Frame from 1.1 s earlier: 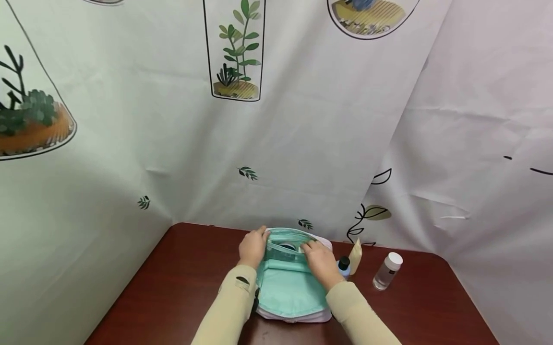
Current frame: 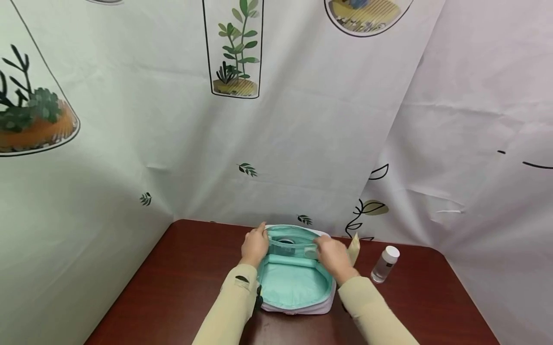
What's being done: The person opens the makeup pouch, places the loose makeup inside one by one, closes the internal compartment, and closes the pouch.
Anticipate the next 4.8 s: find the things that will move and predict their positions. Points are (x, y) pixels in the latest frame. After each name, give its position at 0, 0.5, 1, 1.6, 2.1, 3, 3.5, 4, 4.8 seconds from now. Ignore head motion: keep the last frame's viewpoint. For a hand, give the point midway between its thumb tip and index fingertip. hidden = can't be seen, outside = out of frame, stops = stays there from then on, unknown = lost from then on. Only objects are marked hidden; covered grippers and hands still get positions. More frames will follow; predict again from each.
small round white makeup item: (311, 253) (317, 263) stops
blue bottle with black cap: (341, 265) (339, 267) (339, 270) (342, 271) (302, 272) (279, 295) (283, 297) (289, 303) (289, 303)
left hand: (261, 229) (260, 229) (259, 229) (258, 232) (257, 232) (259, 234) (265, 236) (267, 238) (268, 239)
right hand: (315, 247) (336, 253) (338, 261) (340, 263) (304, 270) (284, 303) (289, 304) (346, 240) (360, 241)

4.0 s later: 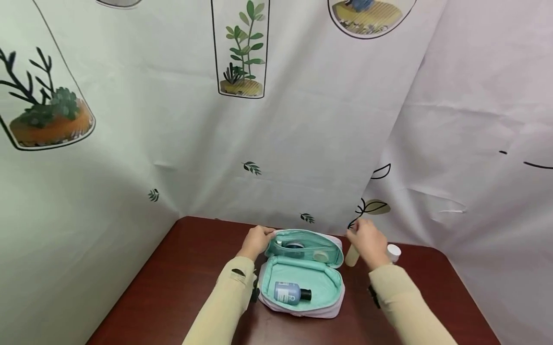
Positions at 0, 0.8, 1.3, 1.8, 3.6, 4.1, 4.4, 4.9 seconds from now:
pale yellow cosmetic tube: (353, 252) (360, 254) (312, 263) (293, 286) (297, 288) stops
clear bottle with white cap: (391, 257) (391, 257) (391, 257) (391, 257) (391, 257) (385, 268) (384, 268) (345, 265)
right hand: (348, 237) (361, 239) (322, 261) (307, 286) (364, 249) (385, 258) (384, 260) (350, 259)

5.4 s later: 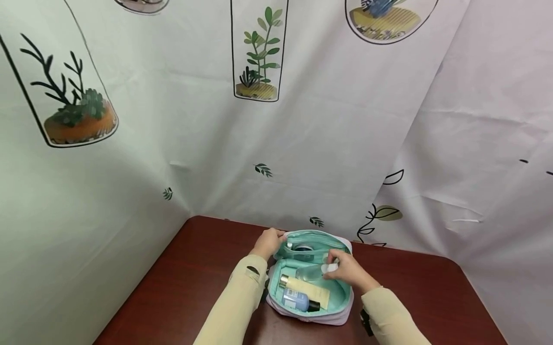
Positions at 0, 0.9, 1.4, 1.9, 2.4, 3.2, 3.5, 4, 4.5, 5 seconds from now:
clear bottle with white cap: (315, 271) (302, 272) (333, 272) stops
left hand: (283, 239) (283, 239) (282, 236) (335, 265) (347, 265) (338, 263) (336, 263) (333, 264) (325, 263) (321, 262)
right hand: (323, 276) (311, 279) (350, 251) (350, 256) stops

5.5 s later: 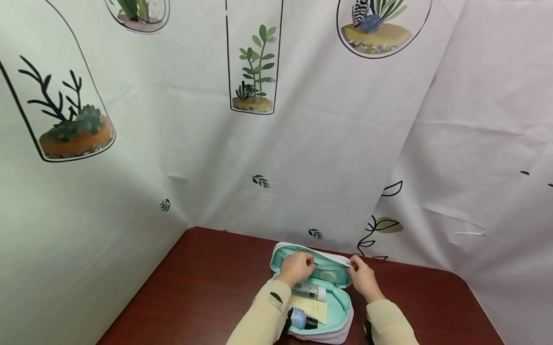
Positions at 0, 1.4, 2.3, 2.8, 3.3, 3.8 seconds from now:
left hand: (309, 272) (296, 269) (281, 264) (278, 265) (272, 262) (269, 260)

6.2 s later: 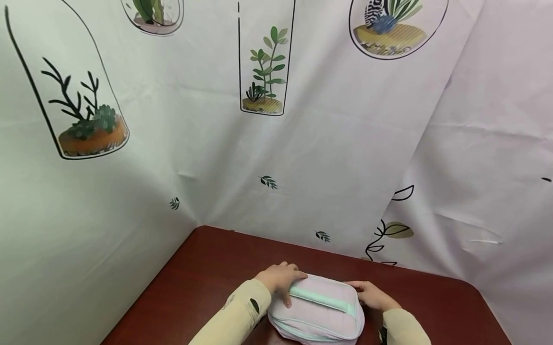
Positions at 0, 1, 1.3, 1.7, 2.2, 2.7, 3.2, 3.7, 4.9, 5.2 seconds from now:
lilac makeup pouch with mint lining: (316, 307) (316, 307) (317, 306) (317, 303) (317, 301) (316, 301) (317, 300) (315, 297) stops
right hand: (345, 296) (355, 295) (359, 295) (362, 295) (363, 293) (364, 295) (364, 296) (360, 299) (345, 302) (344, 302)

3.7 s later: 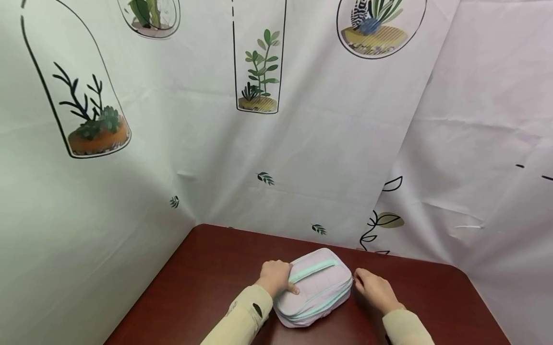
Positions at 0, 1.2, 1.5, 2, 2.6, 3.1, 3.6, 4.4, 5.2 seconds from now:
left hand: (291, 285) (297, 281) (297, 281) (299, 286) (306, 269) (298, 285) stops
right hand: (355, 286) (341, 289) (340, 289) (337, 294) (335, 299) (336, 299) (337, 299) stops

